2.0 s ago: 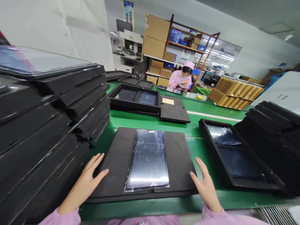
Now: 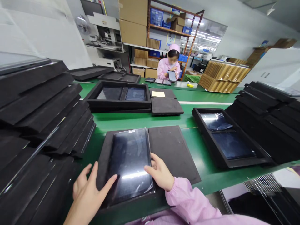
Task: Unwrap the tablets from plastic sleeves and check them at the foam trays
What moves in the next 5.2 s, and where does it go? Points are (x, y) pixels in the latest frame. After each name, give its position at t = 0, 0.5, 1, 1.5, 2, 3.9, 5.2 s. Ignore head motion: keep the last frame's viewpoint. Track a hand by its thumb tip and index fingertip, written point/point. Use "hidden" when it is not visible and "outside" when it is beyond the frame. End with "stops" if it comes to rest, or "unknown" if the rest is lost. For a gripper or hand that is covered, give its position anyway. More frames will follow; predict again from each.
dark tablet: (130, 164) (141, 150) (136, 150) (125, 143) (123, 142) (136, 151) (133, 157)
clear plastic sleeve: (130, 164) (141, 150) (136, 150) (125, 143) (121, 138) hidden (126, 152)
right hand: (140, 168)/(142, 157) (157, 147)/(158, 134) (135, 183)/(136, 190) (127, 189)/(129, 198) (112, 187)/(118, 194) unknown

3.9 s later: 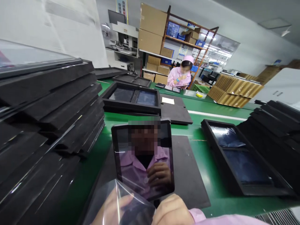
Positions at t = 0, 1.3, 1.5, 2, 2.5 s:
dark tablet: (144, 160) (146, 172) (156, 173) (151, 170) (148, 194)
clear plastic sleeve: hidden (138, 164) (149, 166) (144, 163) (139, 178)
left hand: (135, 191)/(133, 179) (140, 172)/(138, 147) (146, 169)/(147, 144) (142, 171)/(143, 147) (140, 199)/(139, 169)

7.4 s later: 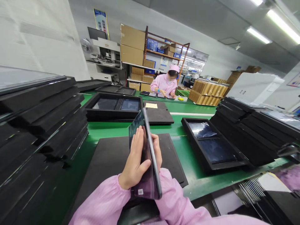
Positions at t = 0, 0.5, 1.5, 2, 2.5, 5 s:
dark tablet: (146, 155) (141, 159) (144, 155) (145, 158) (142, 167) (143, 155)
left hand: (149, 155)/(143, 129) (139, 164)/(138, 140) (147, 164)/(145, 139) (148, 169)/(147, 142) (133, 161)/(129, 141) unknown
right hand: (155, 140)/(145, 134) (150, 157)/(143, 136) (152, 154)/(147, 137) (154, 159)/(152, 137) (150, 180)/(154, 145) (158, 143)/(141, 135)

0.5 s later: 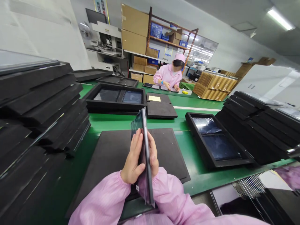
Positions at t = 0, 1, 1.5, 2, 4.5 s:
dark tablet: (144, 156) (148, 152) (149, 155) (146, 166) (148, 154)
left hand: (142, 161)/(142, 136) (151, 161)/(149, 135) (152, 166)/(151, 139) (136, 158)/(132, 136) unknown
right hand: (154, 155)/(147, 132) (157, 151)/(151, 132) (159, 157)/(157, 133) (155, 183)/(160, 142) (165, 142)/(145, 131)

